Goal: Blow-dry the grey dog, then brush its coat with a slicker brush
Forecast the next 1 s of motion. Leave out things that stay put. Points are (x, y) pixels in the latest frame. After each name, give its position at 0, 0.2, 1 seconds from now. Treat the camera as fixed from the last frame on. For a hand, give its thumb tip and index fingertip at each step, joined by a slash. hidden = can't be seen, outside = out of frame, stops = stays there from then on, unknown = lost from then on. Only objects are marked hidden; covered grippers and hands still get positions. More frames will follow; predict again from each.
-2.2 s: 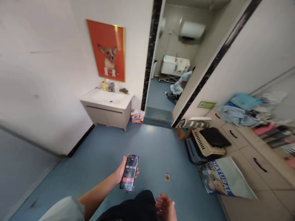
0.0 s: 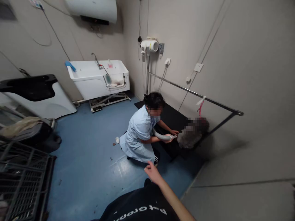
right hand: (144, 170)/(146, 163) (132, 162)/(129, 160) (88, 126)/(89, 128)

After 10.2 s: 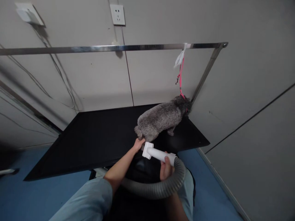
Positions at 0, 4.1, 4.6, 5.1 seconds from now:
white dryer nozzle with grey hose: hidden (160, 130) (173, 116) (183, 105)
small grey dog: (161, 118) (158, 114) (153, 114) hidden
left hand: (145, 138)/(144, 140) (137, 123)/(143, 124) (133, 117)/(138, 121) unknown

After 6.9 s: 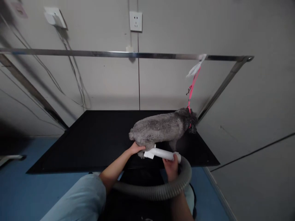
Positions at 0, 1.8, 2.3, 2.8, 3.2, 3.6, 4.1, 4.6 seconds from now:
white dryer nozzle with grey hose: (162, 153) (167, 165) (159, 157) (145, 145) (140, 142) (175, 158) (189, 158) (157, 153)
small grey dog: (162, 128) (162, 131) (162, 131) (161, 129) (159, 129) (157, 130) (148, 128) (141, 126)
left hand: (145, 148)/(144, 140) (143, 146)/(142, 144) (147, 149)/(146, 142) (137, 132)/(147, 138) (143, 138)/(143, 142) (156, 163)/(159, 158) unknown
right hand: (172, 153)/(171, 152) (180, 171)/(180, 168) unknown

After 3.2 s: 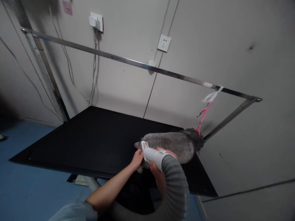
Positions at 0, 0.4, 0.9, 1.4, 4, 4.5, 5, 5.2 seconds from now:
white dryer nozzle with grey hose: (153, 155) (184, 181) (196, 184) (165, 171) (168, 190) (170, 185) (166, 184) (168, 188)
small grey dog: (170, 145) (167, 145) (158, 141) (150, 137) (153, 142) (150, 141) (149, 136) (147, 135)
left hand: (147, 149)/(145, 153) (156, 180)/(161, 175) unknown
right hand: (154, 161)/(165, 151) (193, 193)/(199, 179) (202, 197)/(211, 192) (161, 184)/(173, 175) (184, 198)/(181, 196) (184, 193)/(183, 192) (178, 191)/(179, 190) (180, 196)/(180, 194)

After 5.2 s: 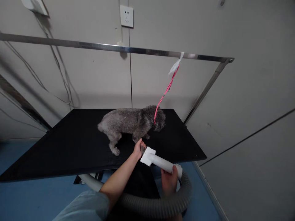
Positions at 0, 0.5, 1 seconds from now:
small grey dog: (130, 122) (129, 125) (130, 128)
left hand: (142, 137)/(141, 144) (141, 139)/(141, 142) (134, 146)/(137, 152)

